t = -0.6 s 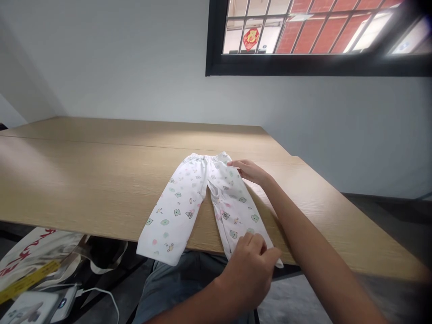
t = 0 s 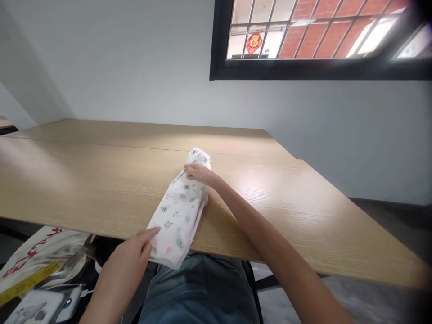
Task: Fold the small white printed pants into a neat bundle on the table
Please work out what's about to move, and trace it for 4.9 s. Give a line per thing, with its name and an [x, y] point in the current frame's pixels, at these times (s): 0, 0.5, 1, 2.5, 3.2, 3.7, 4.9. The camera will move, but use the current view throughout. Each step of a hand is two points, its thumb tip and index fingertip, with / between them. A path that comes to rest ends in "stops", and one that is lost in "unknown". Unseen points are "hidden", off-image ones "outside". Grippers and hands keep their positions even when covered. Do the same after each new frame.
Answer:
small white printed pants: [182, 207] [210, 214] [210, 210] hidden [198, 212] [196, 217] [211, 220]
left hand: [146, 234]/[157, 226] [211, 192]/[207, 202] [234, 276]/[228, 229] unknown
right hand: [185, 169]/[183, 171] [208, 167]/[203, 168] [201, 170]/[198, 165] unknown

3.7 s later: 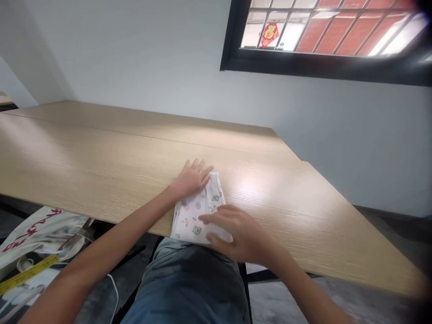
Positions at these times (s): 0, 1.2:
small white printed pants: [198, 210] [213, 214]
left hand: [211, 177]/[215, 170] [193, 203]/[190, 191]
right hand: [210, 238]/[199, 222] [230, 204]/[237, 189]

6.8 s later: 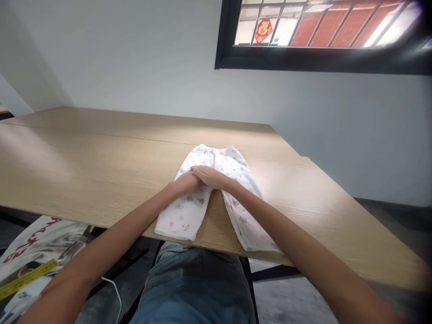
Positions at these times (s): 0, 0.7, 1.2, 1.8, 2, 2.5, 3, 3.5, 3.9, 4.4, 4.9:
small white printed pants: [213, 193] [213, 193] [213, 193] [216, 192] [216, 192] [190, 195] [214, 208] [217, 207] [217, 207] [214, 204] [213, 245]
left hand: [212, 187]/[208, 175] [235, 209]/[229, 197] [317, 296]/[298, 241] [292, 269]/[287, 255] [297, 264]/[285, 252] [162, 222]/[170, 216] [211, 230]/[204, 242] [225, 243]/[229, 216] [186, 251]/[211, 241] [194, 243]/[208, 238] unknown
right hand: [196, 168]/[192, 173] [216, 158]/[212, 162] [222, 170]/[215, 162] [241, 162]/[238, 163] [240, 162]/[247, 167] [194, 157]/[191, 154] [209, 168]/[202, 169] [208, 163]/[203, 157] [209, 209]/[200, 199] [236, 248]/[222, 238] [231, 208]/[223, 198]

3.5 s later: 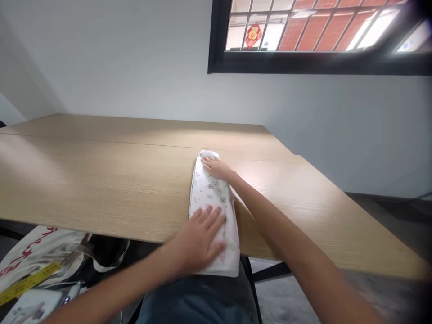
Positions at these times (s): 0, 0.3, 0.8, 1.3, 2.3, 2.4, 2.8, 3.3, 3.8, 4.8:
small white printed pants: [214, 205] [214, 205] [211, 205] [212, 246] [214, 216] [214, 216] [214, 216] [214, 220] [214, 229] [209, 216]
left hand: [224, 244]/[227, 217] [186, 254]/[210, 243] [193, 245]/[207, 239] unknown
right hand: [204, 166]/[200, 160] [207, 211]/[198, 201] [234, 247]/[221, 239] [228, 209]/[220, 199] [204, 263]/[194, 232] [206, 267]/[195, 233] [200, 273]/[194, 235] [241, 282]/[224, 221] [246, 251]/[237, 242] [225, 217]/[226, 199]

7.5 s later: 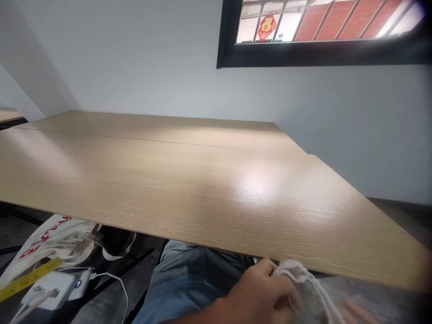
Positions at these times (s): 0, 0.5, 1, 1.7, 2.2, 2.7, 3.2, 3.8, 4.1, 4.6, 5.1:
small white printed pants: [307, 295] [275, 249] [228, 183] [212, 192] [209, 194] [209, 194] [209, 194] [209, 194] [211, 196] [199, 196] [182, 199]

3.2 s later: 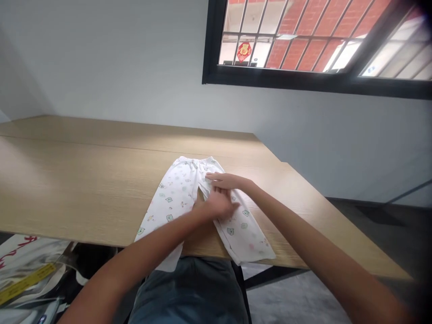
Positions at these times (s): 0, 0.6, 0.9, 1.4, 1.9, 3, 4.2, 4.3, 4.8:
small white printed pants: [199, 202] [199, 202] [198, 202] [188, 203] [171, 207] [189, 210] [184, 227] [184, 230] [186, 203]
left hand: [244, 204]/[234, 189] [265, 253]/[260, 245] [263, 257]/[261, 254] [213, 221]/[213, 224] [141, 240]/[155, 232] [188, 277]/[198, 237] unknown
right hand: [211, 181]/[205, 177] [219, 172]/[213, 169] [222, 173]/[220, 175] [215, 152]/[209, 155] [174, 175]/[172, 168] [184, 170]/[184, 161] unknown

